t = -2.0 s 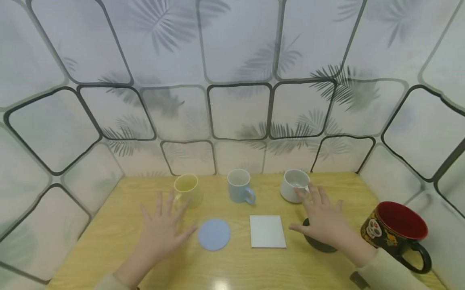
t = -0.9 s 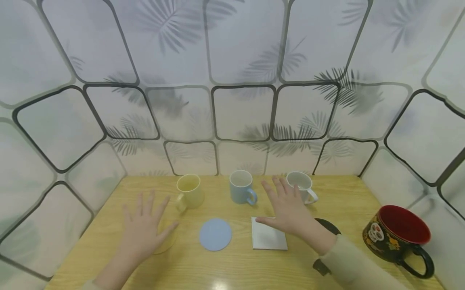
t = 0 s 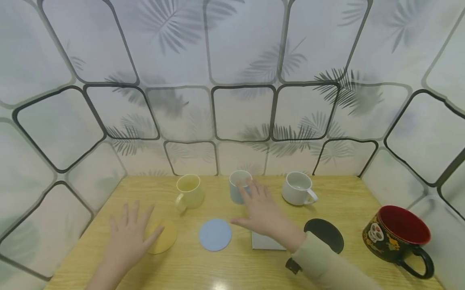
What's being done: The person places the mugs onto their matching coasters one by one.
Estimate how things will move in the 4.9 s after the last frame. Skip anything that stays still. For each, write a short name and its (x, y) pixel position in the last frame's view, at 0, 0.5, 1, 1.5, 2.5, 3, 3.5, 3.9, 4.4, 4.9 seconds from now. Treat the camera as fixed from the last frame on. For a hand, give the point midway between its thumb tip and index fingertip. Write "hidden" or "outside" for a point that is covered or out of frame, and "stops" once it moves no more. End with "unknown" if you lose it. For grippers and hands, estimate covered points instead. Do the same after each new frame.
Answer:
left hand: (159, 215) (150, 219) (145, 223) (147, 230) (150, 239) (150, 239) unknown
right hand: (234, 201) (222, 201) (210, 205) (205, 207) (196, 210) (188, 210) (182, 212) (179, 210) (176, 210) (174, 209)

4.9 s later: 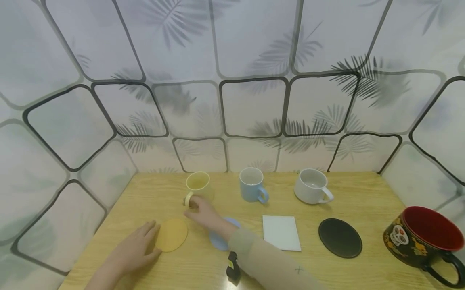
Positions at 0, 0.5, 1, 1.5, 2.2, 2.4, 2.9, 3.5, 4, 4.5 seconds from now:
yellow mug: (199, 188) (198, 189) (198, 191) (199, 192) (196, 194) (193, 195) (187, 202) (178, 211) (175, 216) (170, 220)
right hand: (184, 207) (189, 210) (188, 211) (187, 212) (183, 215) (180, 217) (174, 225) (166, 236) (162, 241) (157, 245)

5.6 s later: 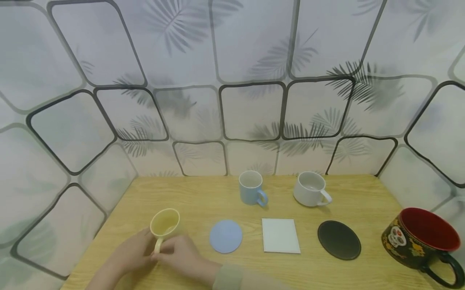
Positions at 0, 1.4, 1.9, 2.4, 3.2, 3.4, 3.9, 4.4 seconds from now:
left hand: (163, 242) (164, 244) (164, 244) (165, 245) (161, 236) (158, 233) (144, 223) (149, 217)
right hand: (152, 256) (148, 254) (148, 255) (150, 255) (164, 244) (170, 238) (186, 219) (202, 205)

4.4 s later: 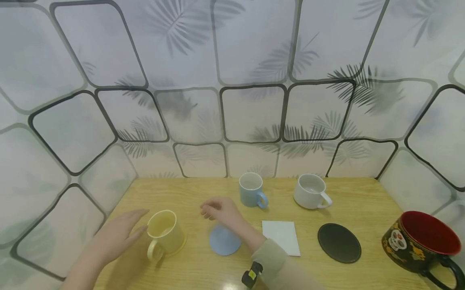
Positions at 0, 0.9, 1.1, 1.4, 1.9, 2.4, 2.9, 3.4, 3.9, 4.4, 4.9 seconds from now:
left hand: (149, 218) (167, 215) (171, 215) (178, 216) (188, 219) (195, 222) (201, 226) (206, 229) (209, 233) (212, 237) (213, 235)
right hand: (202, 207) (228, 191) (233, 189) (239, 186) (251, 183) (261, 182) (268, 183) (269, 187) (270, 190) (269, 192) (267, 193)

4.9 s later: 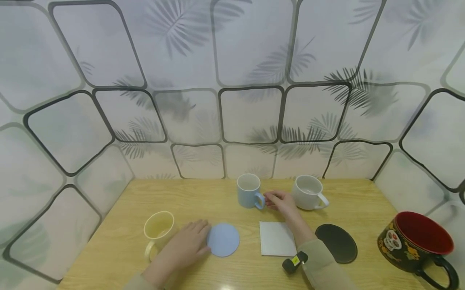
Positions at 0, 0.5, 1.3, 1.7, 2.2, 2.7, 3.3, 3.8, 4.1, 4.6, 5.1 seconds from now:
light blue mug: (249, 190) (249, 190) (249, 190) (248, 187) (248, 190) (249, 191) (247, 193) (246, 196) (247, 194) (245, 195) (243, 198)
right hand: (265, 194) (262, 195) (258, 197) (257, 197) (255, 201) (253, 203) (249, 207) (249, 207) (247, 206) (245, 209) (242, 213)

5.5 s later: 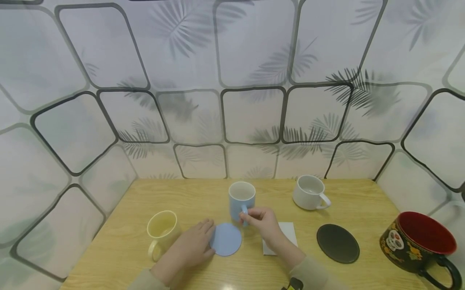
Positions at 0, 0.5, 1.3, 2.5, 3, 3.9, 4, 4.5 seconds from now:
light blue mug: (242, 201) (239, 207) (235, 215) (229, 225) (226, 225) stops
right hand: (239, 217) (236, 223) (230, 233) (223, 242) (219, 244) (216, 248) stops

